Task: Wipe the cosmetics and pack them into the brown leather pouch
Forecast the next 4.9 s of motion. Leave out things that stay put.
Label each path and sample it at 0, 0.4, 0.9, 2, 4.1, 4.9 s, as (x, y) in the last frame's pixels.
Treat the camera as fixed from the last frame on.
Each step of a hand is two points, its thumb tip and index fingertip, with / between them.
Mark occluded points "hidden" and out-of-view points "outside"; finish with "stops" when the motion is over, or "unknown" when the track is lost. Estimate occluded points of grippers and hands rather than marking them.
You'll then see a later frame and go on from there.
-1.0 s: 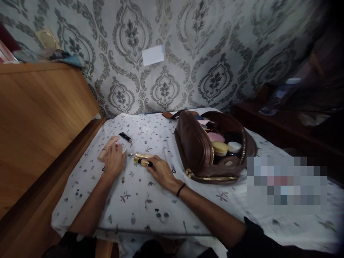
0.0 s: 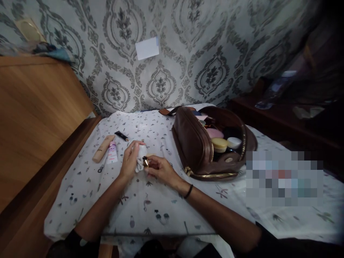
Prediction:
gold and black cosmetic bottle: (146, 163) (151, 162) (140, 163) (150, 156) (154, 156) (148, 154)
white wipe: (140, 158) (145, 162) (135, 166) (147, 171) (143, 167) (148, 169)
left hand: (139, 143)/(144, 146) (148, 152)/(146, 150) (136, 146)/(143, 155) (151, 161)/(153, 159) (143, 152)/(141, 149) (151, 159)/(147, 167)
right hand: (143, 171)/(143, 163) (146, 170)/(149, 166) (141, 173)/(146, 169) (151, 153)/(154, 157) (154, 155)/(151, 154) (151, 155)/(147, 153)

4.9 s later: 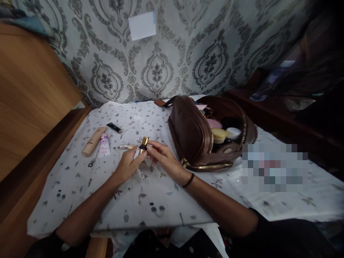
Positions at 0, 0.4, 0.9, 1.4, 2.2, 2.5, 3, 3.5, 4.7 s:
gold and black cosmetic bottle: (144, 145) (148, 149) (145, 148) (147, 152) (148, 152) (150, 151) (148, 150) (145, 154) (140, 155)
white wipe: (143, 162) (141, 166) (137, 162) (136, 162) (135, 159) (136, 159) (135, 159) (135, 161) (135, 156)
left hand: (146, 151)/(142, 159) (146, 150)/(142, 165) (139, 145)/(142, 142) (137, 144)/(136, 151) (138, 143)/(133, 154) (140, 146)/(139, 149) (141, 147)/(140, 147) (139, 145)/(138, 150) (131, 141)/(138, 140)
right hand: (146, 147)/(142, 145) (146, 149)/(143, 149) (143, 152)/(141, 151) (142, 154)/(138, 152) (143, 156)/(141, 147) (144, 154)/(141, 147) (143, 153)/(140, 149) (143, 150)/(140, 147) (140, 162)/(140, 153)

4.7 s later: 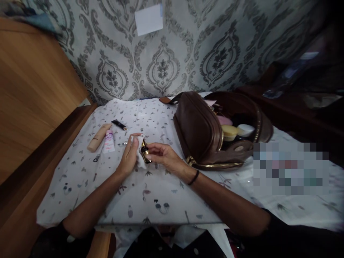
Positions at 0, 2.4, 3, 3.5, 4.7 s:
gold and black cosmetic bottle: (145, 151) (298, 112) (227, 117) hidden hidden
white wipe: (140, 153) (223, 174) (218, 171) (216, 170) (220, 171)
left hand: (136, 136)/(143, 137) (202, 168)/(224, 156) (198, 165)/(219, 157) (202, 168)/(217, 155) (192, 161)/(220, 153)
right hand: (145, 158)/(145, 149) (302, 112)/(290, 102) (226, 119)/(225, 122) (226, 122)/(222, 125) (202, 117)/(196, 116)

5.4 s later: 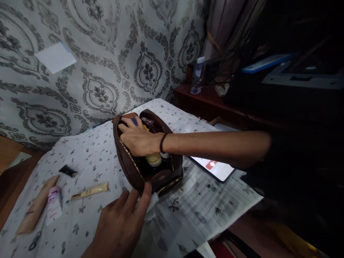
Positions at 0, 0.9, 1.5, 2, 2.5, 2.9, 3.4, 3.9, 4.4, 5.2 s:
white wipe: (152, 204) (150, 198) (150, 197) (150, 197) (148, 201) stops
right hand: (130, 145)/(125, 147) (131, 155)/(135, 156) (137, 155)/(137, 160) (137, 153)/(135, 158) (133, 153)/(134, 156) (139, 162)/(138, 165) (142, 163)/(139, 167) (141, 166)/(137, 169) (140, 170)/(139, 173) (139, 168)/(142, 170)

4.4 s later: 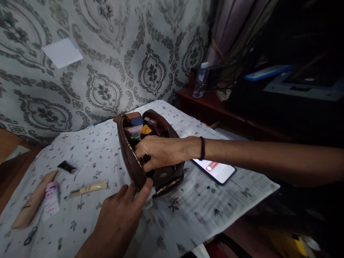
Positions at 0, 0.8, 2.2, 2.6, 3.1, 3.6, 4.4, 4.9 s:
white wipe: (148, 201) (149, 200) (148, 200) (148, 200) (128, 211) (111, 202) (93, 192) (97, 200)
slim cream-gold tube: (90, 188) (90, 188) (90, 188) (90, 188) (90, 188) (90, 188) (96, 189) (100, 197)
left hand: (128, 200)/(150, 179) (126, 200)/(149, 180) (125, 201)/(149, 179) (125, 202)/(149, 179) (112, 213)/(132, 187) unknown
right hand: (143, 168)/(142, 171) (142, 166)/(145, 168) (147, 157)/(144, 164) (143, 158)/(141, 164) (141, 128)/(154, 137) (121, 219)/(156, 220) (88, 196)/(95, 190) (102, 191)/(101, 185)

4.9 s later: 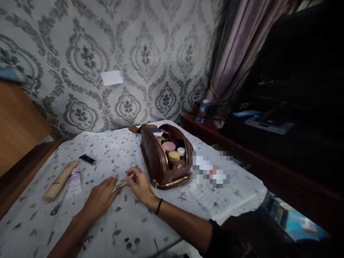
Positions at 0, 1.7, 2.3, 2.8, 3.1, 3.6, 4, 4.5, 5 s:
white wipe: (118, 186) (117, 196) (121, 192) (121, 194) (120, 194) (97, 179) (92, 171) (111, 187) (94, 203)
slim cream-gold tube: (121, 184) (130, 180) (173, 118) (154, 125) hidden hidden hidden hidden hidden
small black tube: (88, 159) (88, 159) (88, 159) (88, 159) (88, 159) (88, 159) (98, 161) (113, 165) (118, 178)
left hand: (120, 186)/(117, 187) (116, 170)/(113, 177) (120, 165)/(118, 169) (122, 172)/(121, 178) (123, 172)/(122, 178) (96, 161)/(95, 161) (96, 155)/(89, 154) (113, 168)/(109, 163) (97, 181)/(101, 177)
right hand: (126, 178)/(125, 173) (121, 185)/(122, 178) (188, 111)/(177, 115) (156, 119)/(153, 122) (154, 129)/(153, 134) (155, 122)/(150, 123) (129, 178)/(121, 180) (113, 186)/(115, 174) (122, 194)/(118, 183)

